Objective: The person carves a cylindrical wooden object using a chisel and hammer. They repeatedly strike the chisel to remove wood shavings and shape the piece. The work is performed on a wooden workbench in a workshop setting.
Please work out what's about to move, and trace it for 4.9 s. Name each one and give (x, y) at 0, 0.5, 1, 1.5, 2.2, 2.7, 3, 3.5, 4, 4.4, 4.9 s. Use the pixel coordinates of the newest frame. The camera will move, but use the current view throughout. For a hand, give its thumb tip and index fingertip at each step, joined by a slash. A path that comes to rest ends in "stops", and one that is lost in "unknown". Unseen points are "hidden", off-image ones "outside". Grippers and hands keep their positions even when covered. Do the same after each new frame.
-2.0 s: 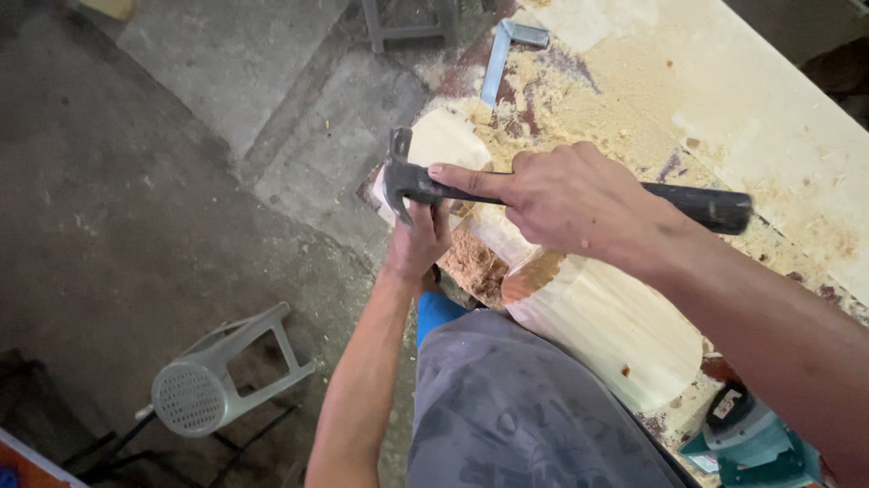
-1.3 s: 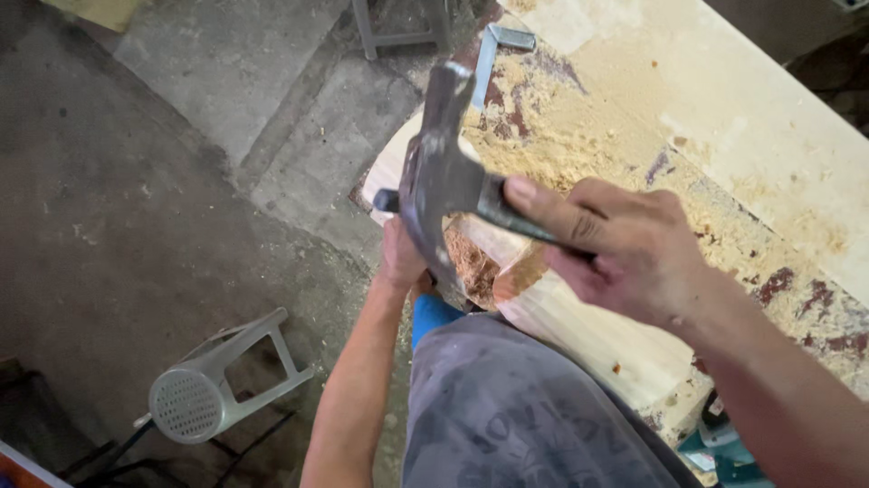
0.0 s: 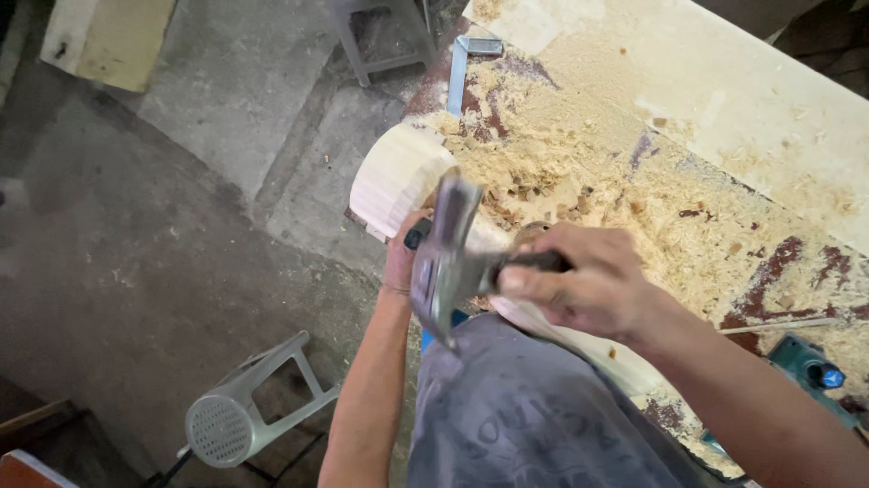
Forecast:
claw hammer with black handle: (509, 268) (511, 250) (539, 250) (581, 258) (528, 266) (537, 238) (531, 248) (499, 314) (495, 342) (501, 307) (515, 315)
chisel with black handle: (418, 233) (431, 253) (444, 273) (416, 215) (396, 220) (381, 225) (402, 242) (406, 255) (410, 269) (417, 264) (418, 279)
left hand: (442, 240)/(432, 215) (432, 233)/(422, 217) (452, 273)/(455, 253) (429, 220)/(419, 210) (438, 237)/(433, 211) (403, 223)/(396, 224) (423, 234)/(424, 218) (421, 249)/(415, 247) (429, 248)/(424, 243) (431, 253)/(427, 251) (429, 269)/(428, 274)
right hand: (506, 255)/(498, 236) (514, 266)/(457, 261) (545, 268)/(518, 240) (584, 288)/(589, 224) (516, 280)/(479, 242) (545, 268)/(532, 205) (539, 271)/(514, 228) (508, 327)/(465, 299) (500, 345)/(458, 348) (495, 315)/(444, 299) (511, 328)/(461, 313)

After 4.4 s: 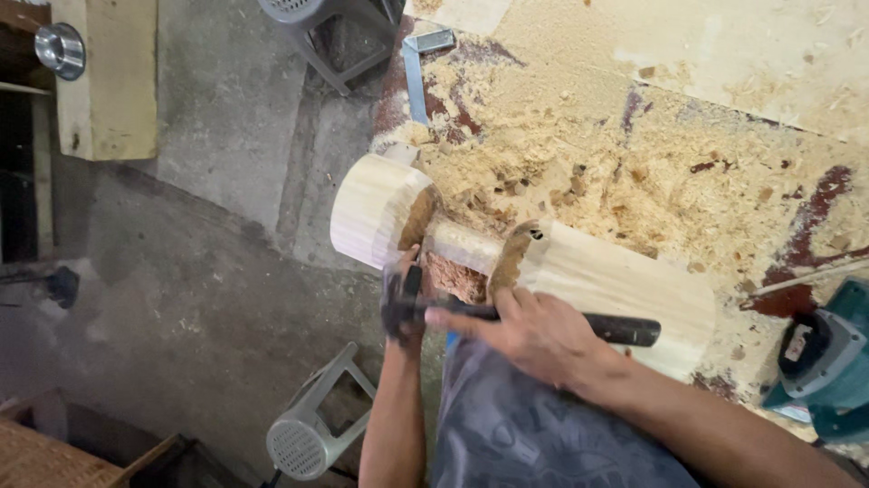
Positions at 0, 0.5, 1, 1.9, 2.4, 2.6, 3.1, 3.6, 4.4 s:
claw hammer with black handle: (492, 316) (507, 322) (519, 328) (525, 275) (764, 336) (753, 348) (727, 355) (761, 370) (695, 282)
chisel with black handle: (413, 278) (423, 288) (420, 286) (363, 276) (329, 270) (320, 242) (358, 226) (374, 200) (351, 220)
carved wooden cylinder with narrow neck: (519, 263) (519, 263) (519, 263) (519, 263) (519, 263) (534, 262) (545, 259) (543, 272) (523, 270)
left hand: (424, 264)/(420, 262) (432, 275)/(431, 281) (429, 269)/(424, 259) (442, 242)/(446, 238) (347, 262)/(342, 257) (317, 221)/(328, 220) (370, 223)/(362, 226) (380, 203)/(373, 215) (380, 219)/(366, 216)
right hand: (489, 325)/(429, 323) (509, 335)/(448, 335) (505, 336)/(448, 344) (512, 305)/(475, 263) (718, 320)/(751, 323) (723, 334)/(731, 334) (739, 319)/(725, 321) (761, 301)/(747, 314) (679, 296)/(716, 286)

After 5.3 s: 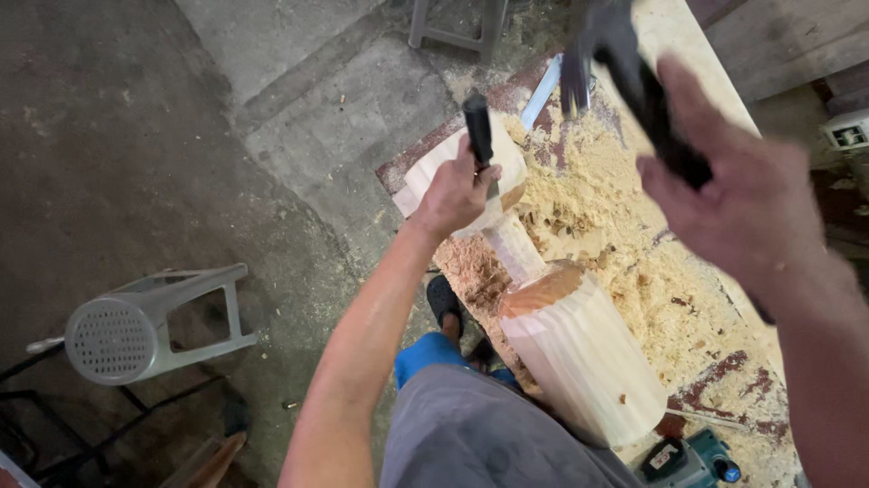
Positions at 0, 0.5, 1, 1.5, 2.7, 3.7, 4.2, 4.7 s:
claw hammer with black handle: (663, 129) (639, 80) (643, 107) (579, 178) (612, 242) (524, 125) (562, 96) (592, 144)
chisel with black handle: (483, 149) (487, 148) (484, 160) (493, 166) (528, 262) (472, 153) (477, 166) (478, 177)
left hand: (496, 170)/(483, 152) (497, 168)/(484, 144) (491, 174)/(482, 151) (494, 179)/(486, 158) (518, 259)/(531, 246) (482, 165)/(471, 140) (485, 180)/(474, 158) (486, 190)/(470, 169)
right hand: (658, 166)/(678, 78) (586, 101)/(565, 27) (597, 128)/(575, 93) (603, 202)/(551, 154) (616, 251)/(599, 197) (545, 134)/(487, 90) (560, 120)/(525, 77) (559, 132)/(519, 104)

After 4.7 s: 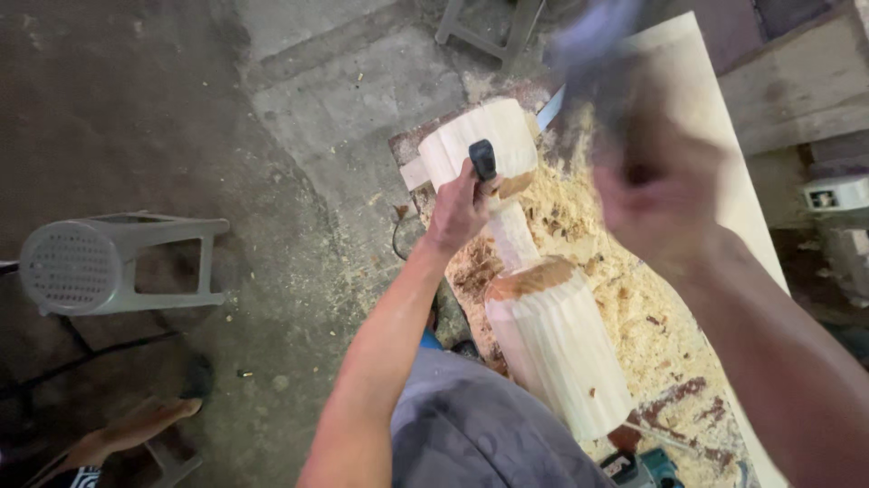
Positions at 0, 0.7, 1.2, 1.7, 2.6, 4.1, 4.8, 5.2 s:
claw hammer with black handle: (625, 136) (590, 170) (576, 216) (580, 218) (616, 221) (620, 249) (614, 241) (622, 241)
chisel with black handle: (485, 169) (470, 188) hidden hidden hidden hidden (449, 189) (451, 174)
left hand: (489, 184)/(479, 160) (482, 191)/(478, 179) (477, 181)/(480, 169) (480, 193)/(485, 187) (480, 197)/(486, 187) (491, 190)/(497, 169) (470, 188)/(472, 186) (468, 183)/(473, 175)
right hand: (592, 122)/(566, 82) (571, 217)/(521, 165) (562, 231)/(510, 175) (559, 231)/(522, 172) (610, 234)/(615, 208) (606, 256)/(596, 222) (593, 267)/(612, 207) (612, 269)/(645, 233)

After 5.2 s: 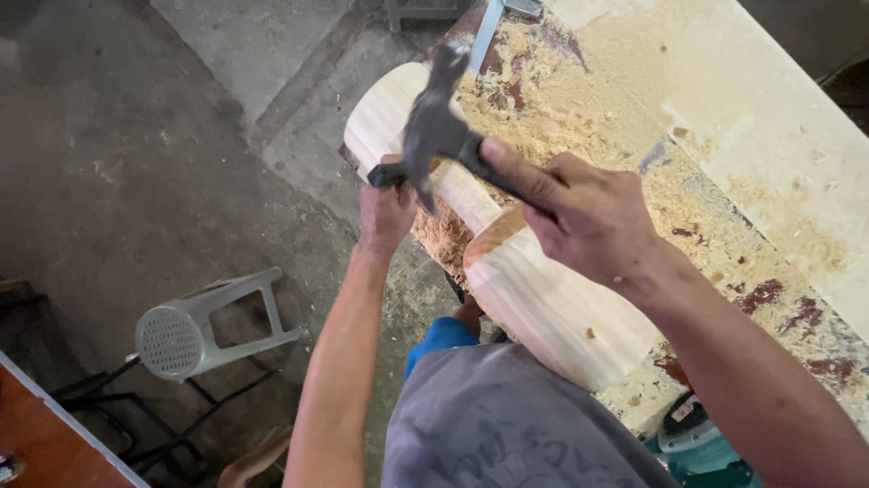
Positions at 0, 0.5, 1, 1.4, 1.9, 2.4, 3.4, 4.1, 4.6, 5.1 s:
claw hammer with black handle: (505, 176) (459, 191) (474, 212) (503, 198) (551, 138) (537, 92) (474, 21) (454, 96) (498, 157) (516, 191)
chisel with black handle: (391, 174) hidden hidden hidden (377, 122) (399, 108) (409, 122) (414, 139) hidden hidden
left hand: (412, 174)/(411, 166) (409, 175)/(423, 168) (414, 182)/(394, 147) (429, 183)/(429, 171) (395, 112)/(393, 114) (415, 112)/(404, 100) (420, 133)/(412, 115) (423, 157)/(411, 129) (413, 155)/(419, 140) (421, 170)/(434, 165)
right hand: (529, 204)/(499, 161) (476, 208)/(407, 187) (478, 214)/(419, 200) (503, 214)/(438, 176) (551, 168)/(537, 81) (537, 119)/(505, 27) (470, 42)/outside (493, 131)/(424, 65) (512, 171)/(451, 121) (514, 198)/(444, 169)

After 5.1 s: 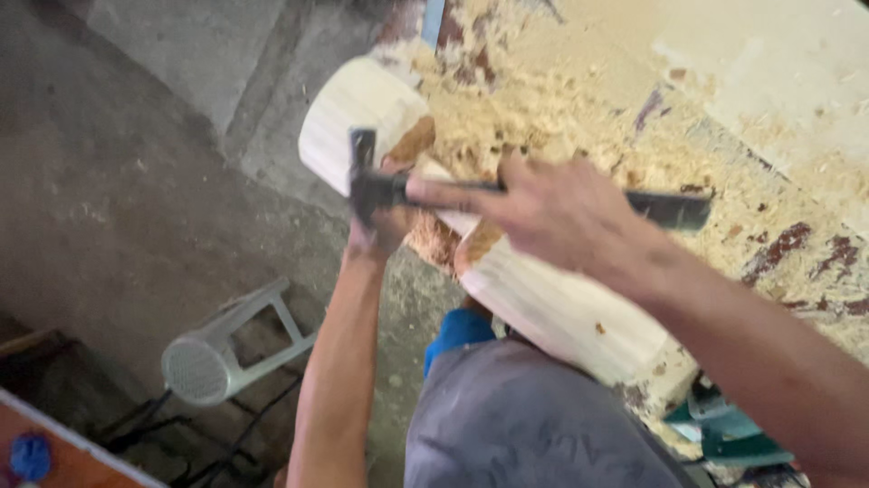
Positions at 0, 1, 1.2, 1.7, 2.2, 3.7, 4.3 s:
claw hammer with black handle: (496, 198) (491, 199) (510, 194) (524, 188) (721, 290) (686, 307) (611, 200)
chisel with black handle: hidden hidden hidden hidden (308, 232) (329, 150) (377, 119)
left hand: (399, 175)/(411, 166) (423, 172)/(412, 158) (431, 185)/(423, 160) (424, 181)/(426, 152) (316, 210)/(322, 216) (346, 142)/(344, 142) (400, 133)/(371, 107)
right hand: (496, 202)/(410, 192) (512, 196)/(434, 195) (520, 198)/(447, 202) (517, 202)/(453, 193) (683, 278)/(711, 274) (650, 313)/(684, 317) (583, 221)/(611, 206)

